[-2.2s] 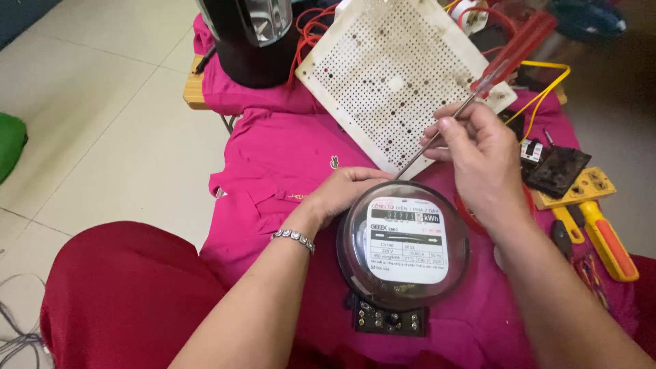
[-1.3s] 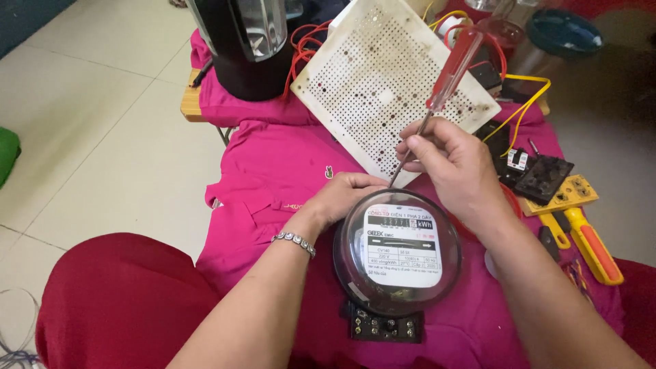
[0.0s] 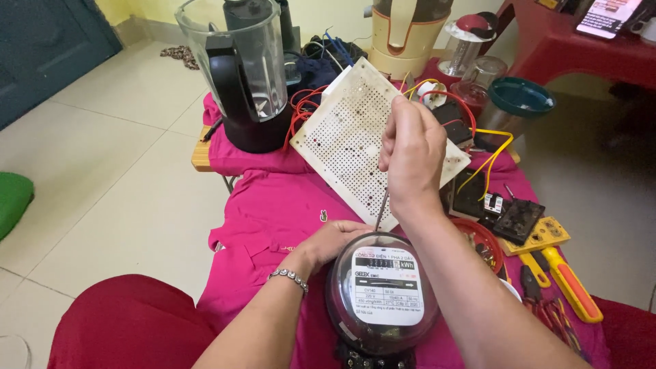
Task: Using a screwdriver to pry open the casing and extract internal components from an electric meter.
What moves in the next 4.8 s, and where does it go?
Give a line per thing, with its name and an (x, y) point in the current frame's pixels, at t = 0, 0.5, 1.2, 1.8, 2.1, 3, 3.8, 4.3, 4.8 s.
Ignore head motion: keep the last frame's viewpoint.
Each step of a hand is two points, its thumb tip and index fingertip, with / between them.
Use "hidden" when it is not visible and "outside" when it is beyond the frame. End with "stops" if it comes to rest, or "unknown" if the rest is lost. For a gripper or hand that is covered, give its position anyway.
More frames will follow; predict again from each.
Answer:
red-handled screwdriver: (393, 169) (389, 169) (390, 162) (380, 162) (398, 166) (399, 166) (397, 166) (382, 171) (404, 167)
right hand: (400, 97)/(389, 134) (388, 103)/(399, 143) (405, 71)/(392, 135) (363, 86)/(367, 136) (421, 86)/(400, 125) (402, 94)/(397, 121) (389, 97)/(390, 107) (368, 102)/(399, 154) (429, 86)/(406, 131)

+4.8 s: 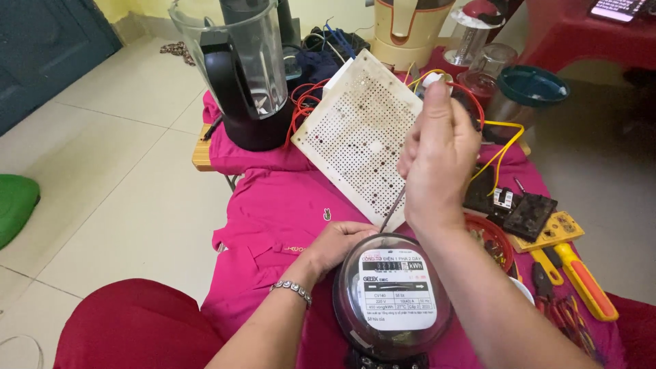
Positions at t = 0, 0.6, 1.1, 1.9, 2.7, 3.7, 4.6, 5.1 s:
red-handled screwdriver: (414, 169) (399, 165) (402, 164) (409, 166) (385, 163) (381, 163) (414, 168) (402, 166)
right hand: (443, 81)/(416, 131) (402, 81)/(402, 135) (424, 79)/(394, 145) (426, 80)/(405, 127) (379, 75)/(374, 114) (402, 87)/(372, 130) (432, 90)/(435, 153) (424, 78)/(397, 122)

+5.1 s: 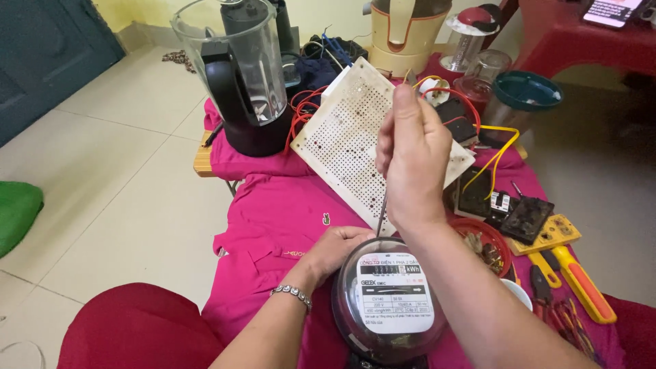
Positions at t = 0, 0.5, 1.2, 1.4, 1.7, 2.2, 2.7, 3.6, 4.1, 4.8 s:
red-handled screwdriver: (392, 172) (381, 173) (393, 166) (388, 172) (378, 175) (387, 177) (374, 176) (380, 171) (373, 171) (379, 170)
right hand: (409, 88)/(386, 130) (369, 95)/(362, 132) (394, 81)/(390, 123) (403, 90)/(376, 140) (396, 96)/(359, 154) (405, 101)/(373, 142) (356, 128)/(353, 125) (379, 102)/(365, 127) (354, 95)/(350, 129) (367, 88)/(366, 123)

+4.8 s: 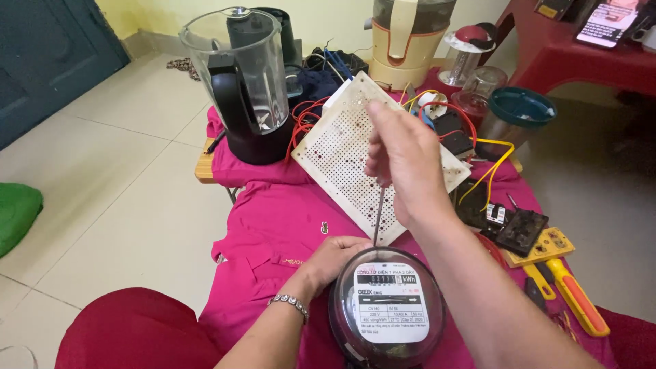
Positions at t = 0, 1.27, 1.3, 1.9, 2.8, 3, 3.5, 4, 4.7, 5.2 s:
red-handled screwdriver: (383, 182) (358, 204) (357, 205) (385, 200) (408, 198) (430, 196) (429, 228) (410, 241) (438, 263) (425, 251)
round electric meter: (386, 307) (388, 307) (388, 308) (387, 308) (384, 314) (382, 313) (388, 318) (391, 323) (404, 346) (358, 306)
left hand: (373, 247)/(374, 244) (373, 247)/(376, 242) (374, 247)/(377, 242) (373, 251)/(376, 244) (370, 250)/(371, 244) (368, 248)/(369, 243) (331, 282)/(326, 285) (329, 285)/(319, 294) (341, 287)/(343, 312) (374, 314)/(340, 235)
right hand: (374, 102)/(372, 136) (313, 165)/(336, 191) (311, 172)/(336, 195) (360, 137)/(371, 168) (392, 143)/(398, 159) (432, 130)/(426, 153) (491, 204)/(436, 214) (428, 255)/(414, 232) (457, 274)/(444, 248) (409, 267)/(429, 237)

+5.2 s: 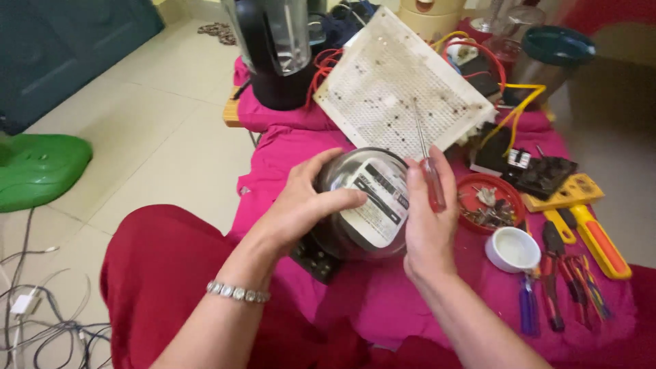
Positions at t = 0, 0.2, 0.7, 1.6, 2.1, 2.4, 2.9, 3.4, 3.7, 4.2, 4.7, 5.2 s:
red-handled screwdriver: (426, 157) (410, 150) (391, 161) (415, 234) (443, 275) (438, 271) (439, 267) (437, 268) (434, 265) (431, 263) (430, 262) (436, 256)
round electric meter: (361, 207) (342, 194) (329, 193) (320, 204) stops
left hand: (373, 202)/(347, 150) (352, 193)/(333, 135) (338, 215)/(342, 141) (398, 199)/(360, 157) (375, 177)/(345, 148) stops
right hand: (410, 167)/(432, 148) (389, 162)/(416, 138) (365, 194)/(391, 161) (420, 267)/(420, 213) (453, 295)/(440, 267) (449, 288)/(435, 261) (449, 284)/(434, 258) (453, 284)/(432, 266) (455, 278)/(433, 271) (452, 275)/(424, 256) (454, 263)/(434, 261) (437, 276)/(435, 241)

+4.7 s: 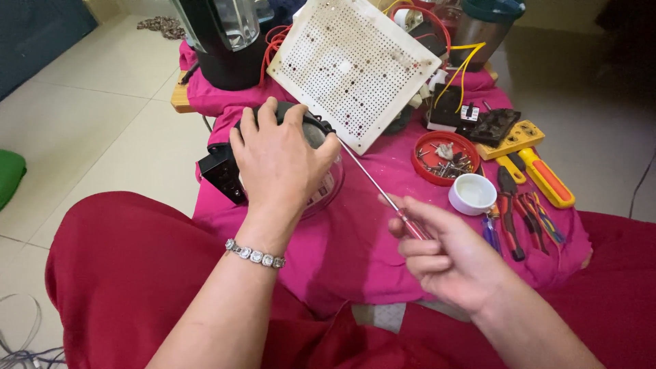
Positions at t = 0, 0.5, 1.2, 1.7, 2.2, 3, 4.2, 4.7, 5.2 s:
red-handled screwdriver: (393, 205) (398, 201) (399, 204) (389, 199) (383, 200) (385, 201) (389, 198) (393, 190) (391, 204)
right hand: (414, 201)/(396, 204) (400, 218)/(396, 188) (398, 220)/(390, 188) (394, 211)/(380, 183) (403, 204)/(377, 197) (407, 199)/(379, 193) (393, 208)/(380, 185) (400, 210)/(390, 173) (391, 217)/(378, 186)

